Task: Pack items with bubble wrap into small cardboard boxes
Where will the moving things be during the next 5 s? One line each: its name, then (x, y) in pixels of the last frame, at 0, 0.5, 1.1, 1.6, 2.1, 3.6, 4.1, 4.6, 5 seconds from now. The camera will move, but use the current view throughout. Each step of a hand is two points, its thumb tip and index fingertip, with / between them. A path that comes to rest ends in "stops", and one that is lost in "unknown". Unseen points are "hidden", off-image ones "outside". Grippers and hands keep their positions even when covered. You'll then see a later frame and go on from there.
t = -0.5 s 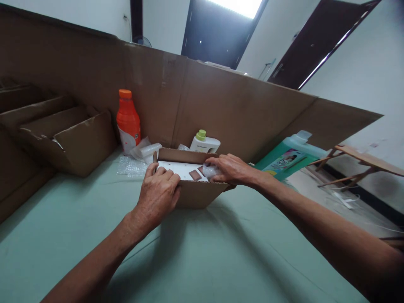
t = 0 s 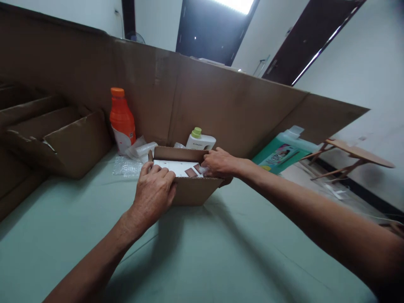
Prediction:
small cardboard box with white carton: (187, 177) (189, 178) (192, 181) (192, 185) (138, 207) (402, 238) (352, 198) (304, 196) (304, 196)
left hand: (174, 183)/(172, 184) (175, 183)/(173, 185) (176, 181)/(176, 180) (159, 187)/(149, 168) (111, 230)/(99, 211) (215, 266)/(224, 239) (210, 270)/(224, 247) (228, 281)/(224, 251) (138, 272)/(151, 252)
right hand: (208, 177)/(208, 175) (204, 171)/(203, 168) (205, 167)/(202, 168) (205, 197)/(210, 177) (172, 227)/(175, 205) (320, 237)/(350, 232) (304, 205)/(337, 202) (265, 225)/(267, 212) (163, 268)/(153, 260)

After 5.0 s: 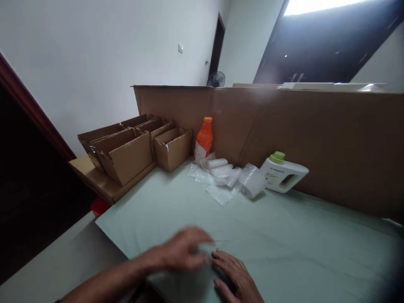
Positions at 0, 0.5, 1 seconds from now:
small cardboard box with tissue packs: (173, 148) (174, 149) (159, 206)
left hand: (207, 253)/(217, 247) (170, 151)/(171, 153) unknown
right hand: (220, 275)/(212, 262) (219, 266)/(212, 258) (204, 256)/(210, 223)

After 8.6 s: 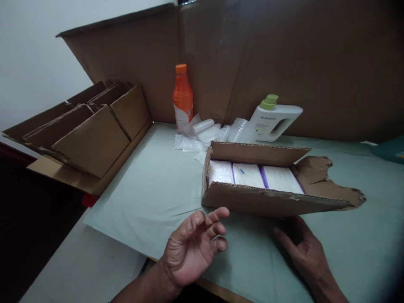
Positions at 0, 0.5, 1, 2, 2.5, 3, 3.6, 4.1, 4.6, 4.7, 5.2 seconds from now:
small cardboard box with tissue packs: (266, 180) (266, 180) (266, 180) (266, 180) (266, 180) (266, 180) (266, 180) (266, 180) (256, 190) (257, 188) (259, 177)
bubble wrap sheet: (203, 127) (203, 127) (203, 127) (203, 127) (202, 124) (168, 249) (235, 281) (255, 281) (242, 251) (242, 251) (238, 248)
left hand: (196, 219)/(200, 223) (207, 219)/(209, 226) (209, 215)/(211, 219) (190, 161)/(192, 151) (192, 129)/(193, 128) (151, 244)/(164, 239) (210, 277)/(214, 223) unknown
right hand: (272, 224)/(278, 211) (273, 225)/(278, 211) (272, 226)/(276, 210) (286, 234)/(285, 223) unknown

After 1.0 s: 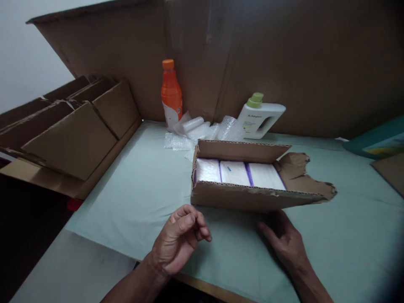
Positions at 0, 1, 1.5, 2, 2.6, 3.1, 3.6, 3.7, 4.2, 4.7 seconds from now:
small cardboard box with tissue packs: (249, 177) (249, 177) (249, 177) (249, 177) (249, 177) (249, 177) (241, 186) (242, 184) (244, 173) (244, 173)
bubble wrap sheet: (193, 125) (193, 125) (190, 121) (154, 250) (219, 278) (241, 274) (228, 246) (228, 246) (225, 243) (226, 244)
left hand: (194, 214)/(196, 218) (178, 159)/(181, 149) (181, 127)/(181, 125) (136, 247)/(149, 241) (195, 276)/(199, 222) unknown
right hand: (257, 219)/(261, 204) (269, 227)/(269, 216) unknown

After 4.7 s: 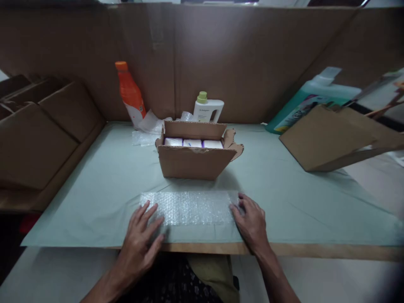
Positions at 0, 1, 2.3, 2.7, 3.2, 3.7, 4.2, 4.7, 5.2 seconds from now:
small cardboard box with tissue packs: (194, 152) (194, 152) (194, 152) (194, 152) (194, 152) (194, 152) (194, 152) (196, 151) (185, 147)
bubble wrap sheet: (189, 208) (178, 209) (179, 220) (188, 185) (195, 134) (195, 141) (196, 146) (188, 143) (188, 143)
left hand: (156, 232)/(163, 217) (158, 208)/(156, 192) (164, 210)/(164, 207) (156, 174)/(155, 175) (176, 131)/(176, 133) (178, 136)/(173, 132) (190, 134)/(189, 139) (181, 162)/(164, 141) (155, 166)/(138, 142)
right hand: (236, 204)/(239, 204) (194, 214)/(189, 205) (202, 214)/(202, 213) (220, 185)/(223, 158) (218, 137)/(213, 136) (217, 140)/(216, 136) (214, 134)/(210, 141) (212, 167)/(214, 158) (194, 165)/(195, 158)

